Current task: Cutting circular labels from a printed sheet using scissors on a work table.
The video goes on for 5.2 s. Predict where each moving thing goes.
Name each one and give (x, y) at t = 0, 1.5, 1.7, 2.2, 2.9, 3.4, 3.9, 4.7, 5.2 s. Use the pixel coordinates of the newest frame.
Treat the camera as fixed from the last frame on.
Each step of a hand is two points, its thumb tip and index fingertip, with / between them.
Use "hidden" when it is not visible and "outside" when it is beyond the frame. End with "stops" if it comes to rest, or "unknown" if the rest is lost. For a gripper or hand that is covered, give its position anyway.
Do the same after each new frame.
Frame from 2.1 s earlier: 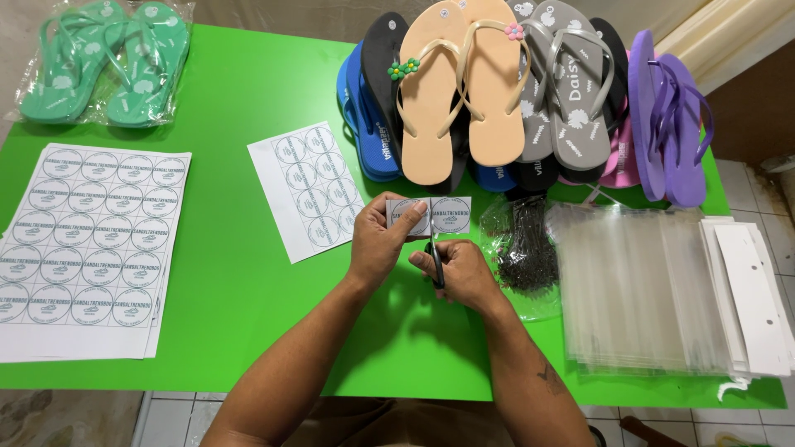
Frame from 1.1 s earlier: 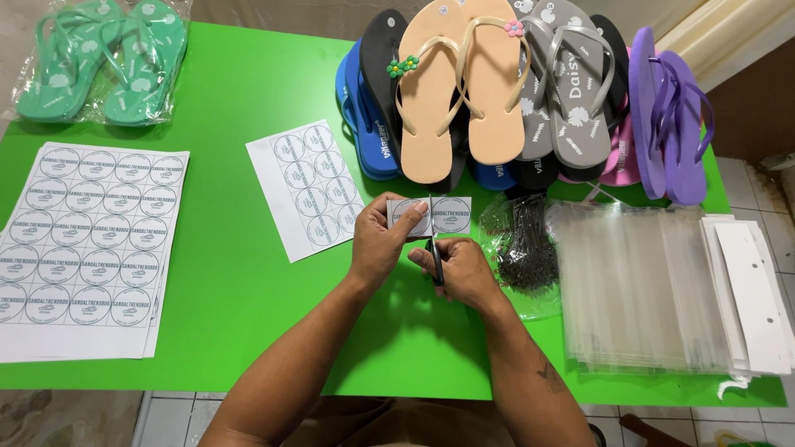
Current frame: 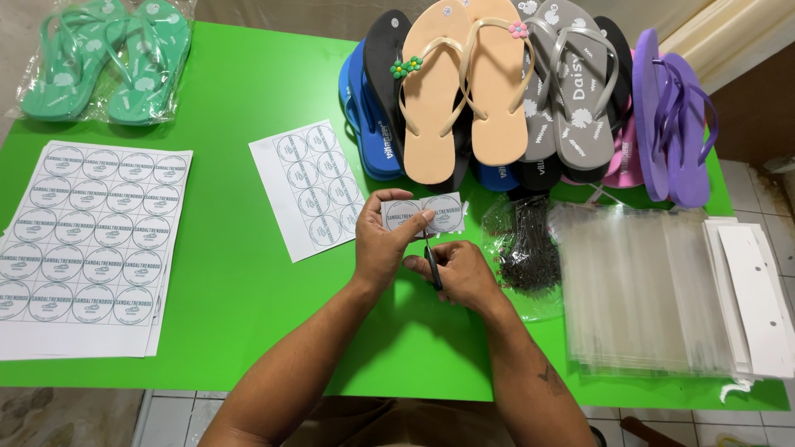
black-handled scissors: (430, 252) (479, 226) (496, 220) (465, 218) (438, 218) (453, 217) (469, 219) (468, 220) (488, 218)
square paper label with round logo: (402, 216) (399, 214) (375, 197) (346, 188) (362, 195) (383, 205) (407, 233) (426, 210) (434, 211)
square paper label with round logo: (442, 214) (429, 227) (437, 212) (413, 216) (400, 226) (400, 226) hidden hidden hidden
left hand: (429, 214)/(408, 198) (424, 221)/(414, 195) (397, 188)/(387, 176) (356, 171)/(341, 165) (370, 177)/(361, 175) (389, 177)/(385, 184) (374, 179)/(413, 189) (417, 210)/(398, 171) (438, 218)/(432, 217)
right hand: (406, 258)/(428, 279) (444, 224)/(471, 209) (457, 215)/(486, 206) (436, 220)/(458, 218) (415, 228)/(435, 221) (425, 215)/(446, 212) (427, 218)/(457, 195) (429, 224)/(458, 206) (448, 217)/(474, 207)

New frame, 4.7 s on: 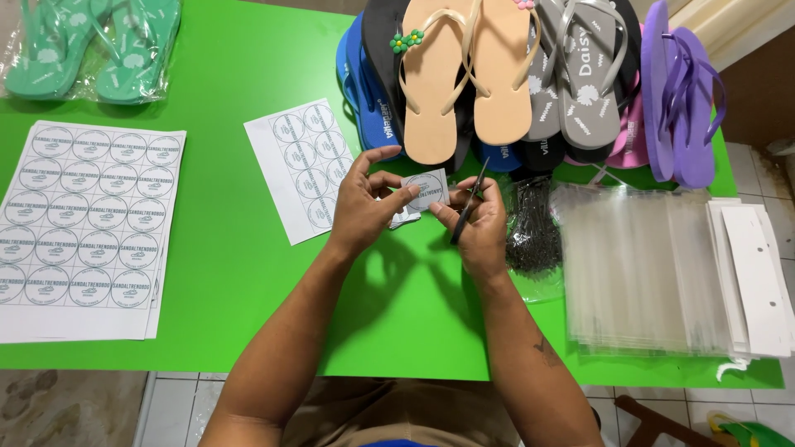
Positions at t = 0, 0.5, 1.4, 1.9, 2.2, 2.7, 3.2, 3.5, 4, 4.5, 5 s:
black-handled scissors: (470, 200) (490, 198) (435, 233) stops
square paper label with round logo: (426, 190) (435, 191) (413, 177) (418, 181) (419, 182) (418, 181) (417, 182) (416, 181) stops
left hand: (417, 190)/(398, 150) (438, 198)/(433, 197) (414, 183)/(402, 189) (421, 186)/(407, 194) (421, 187)/(407, 195) (421, 187)/(407, 195) (420, 187)/(408, 195) (420, 187)/(406, 194) (420, 187)/(406, 194) (419, 186)/(405, 193) (421, 180)/(413, 178)
right hand: (429, 204)/(459, 186) (449, 197)/(475, 188) (417, 232)/(412, 253) (415, 235)/(418, 259) (415, 234)/(418, 260) (415, 233)/(418, 261) (414, 231)/(417, 261) (413, 232)/(418, 260) (411, 231)/(420, 263) (408, 232)/(420, 265) (407, 238)/(420, 266)

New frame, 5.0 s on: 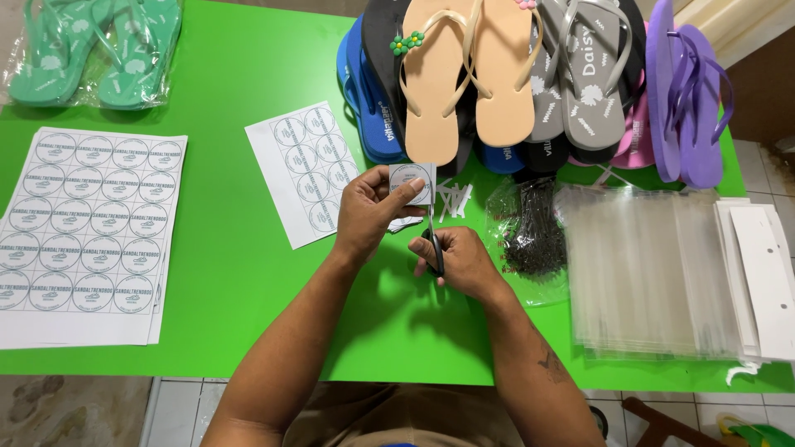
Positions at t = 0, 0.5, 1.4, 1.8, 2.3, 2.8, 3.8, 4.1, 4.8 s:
square paper label with round logo: (411, 184) (409, 186) (413, 190) (413, 190) (411, 191) (414, 197) stops

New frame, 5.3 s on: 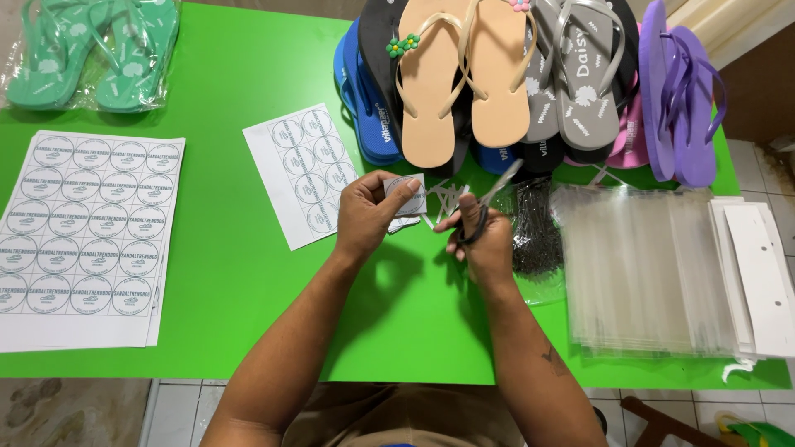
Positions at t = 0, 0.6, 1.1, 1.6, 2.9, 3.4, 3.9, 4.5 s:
black-handled scissors: (482, 209) (488, 208) (468, 210) (468, 206) (453, 204) (448, 206) (436, 211) (440, 205)
square paper label with round logo: (405, 195) (384, 186) (415, 201) (421, 203) (399, 209) stops
left hand: (420, 183)/(414, 185) (394, 170)/(389, 173) (424, 187)/(418, 187) (409, 201)/(402, 198) (394, 236)/(381, 191) (379, 217)/(378, 193) (372, 213)/(380, 197) (299, 166)/(265, 152)
right hand: (465, 192)/(448, 227) (472, 187)/(471, 195) (432, 210)/(461, 197) (435, 206)/(462, 195) (426, 211)/(450, 200) (420, 216)/(441, 200) (412, 237)/(441, 204) (413, 215)/(448, 200)

